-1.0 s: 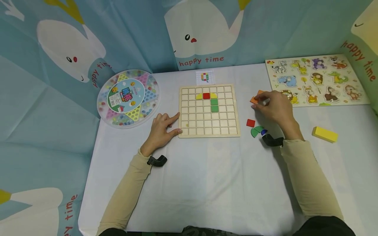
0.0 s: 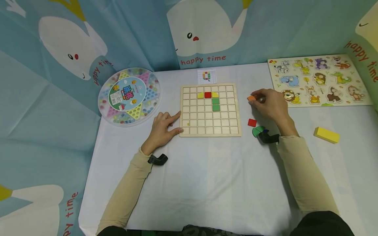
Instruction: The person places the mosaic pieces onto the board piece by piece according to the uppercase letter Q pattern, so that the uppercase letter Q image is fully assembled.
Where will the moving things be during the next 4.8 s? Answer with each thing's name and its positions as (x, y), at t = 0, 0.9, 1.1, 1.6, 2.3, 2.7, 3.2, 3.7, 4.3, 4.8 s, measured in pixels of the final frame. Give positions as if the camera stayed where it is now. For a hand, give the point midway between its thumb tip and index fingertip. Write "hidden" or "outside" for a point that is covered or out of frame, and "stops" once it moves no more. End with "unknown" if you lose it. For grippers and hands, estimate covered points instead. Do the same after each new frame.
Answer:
orange square tile: (251, 99) (248, 100) (243, 101) (235, 101) (223, 97) (216, 97) (207, 98) (203, 102) stops
right hand: (259, 98) (254, 99) (251, 100) (243, 101) (231, 97) (225, 97) (216, 98) (212, 101) stops

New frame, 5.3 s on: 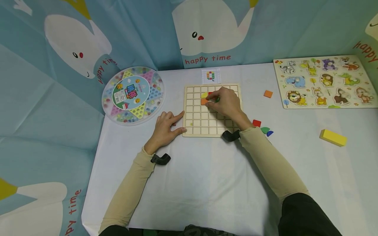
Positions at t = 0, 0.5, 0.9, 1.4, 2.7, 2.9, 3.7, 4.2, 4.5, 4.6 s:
orange square tile: (268, 94) (268, 94) (268, 94) (269, 94) (257, 97) (252, 97) (235, 100) (223, 104) (217, 104) (216, 105)
right hand: (215, 102) (227, 97) (252, 93) (274, 97) (266, 94) (261, 95) (243, 100) (231, 104) (226, 105) (225, 106)

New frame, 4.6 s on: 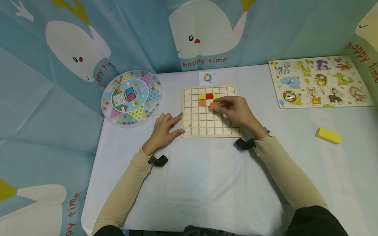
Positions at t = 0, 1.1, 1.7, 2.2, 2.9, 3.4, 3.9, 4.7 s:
orange square tile: (213, 106) (203, 109) stops
right hand: (222, 106) (212, 109) (212, 110) (211, 110) (215, 109) (240, 109) (263, 121) (265, 135)

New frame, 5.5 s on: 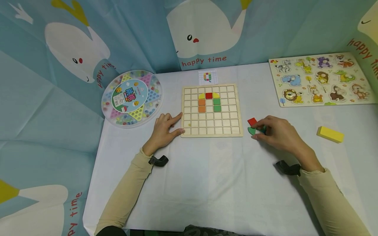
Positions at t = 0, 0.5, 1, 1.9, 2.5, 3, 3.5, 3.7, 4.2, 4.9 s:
green quarter-circle tile: (252, 131) (247, 123) (231, 115) (206, 114) (203, 116) stops
right hand: (262, 134) (255, 124) (240, 116) (216, 115) (211, 118) (211, 118) (211, 117) (211, 117) (211, 117) (227, 112)

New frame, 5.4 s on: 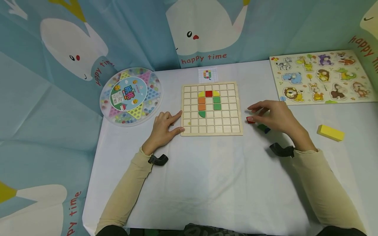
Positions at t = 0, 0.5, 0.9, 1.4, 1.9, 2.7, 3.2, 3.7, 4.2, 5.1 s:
red square tile: (250, 120) (250, 120) (249, 121) (251, 119) (246, 115) (225, 108) (216, 108) (209, 111) stops
right hand: (257, 115) (259, 121) (258, 121) (259, 119) (252, 113) (233, 108) (225, 108) (219, 112) (219, 115) (227, 115)

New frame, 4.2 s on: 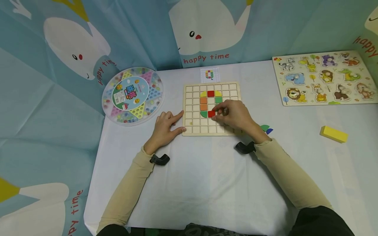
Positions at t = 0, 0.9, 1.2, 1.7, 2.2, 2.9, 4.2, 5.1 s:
green quarter-circle tile: (265, 128) hidden hidden (264, 127) (264, 128) (263, 124) (244, 113) (234, 111)
right hand: (221, 115) (229, 115) (245, 118) (268, 127) (271, 130) (270, 124) (250, 113) (242, 112)

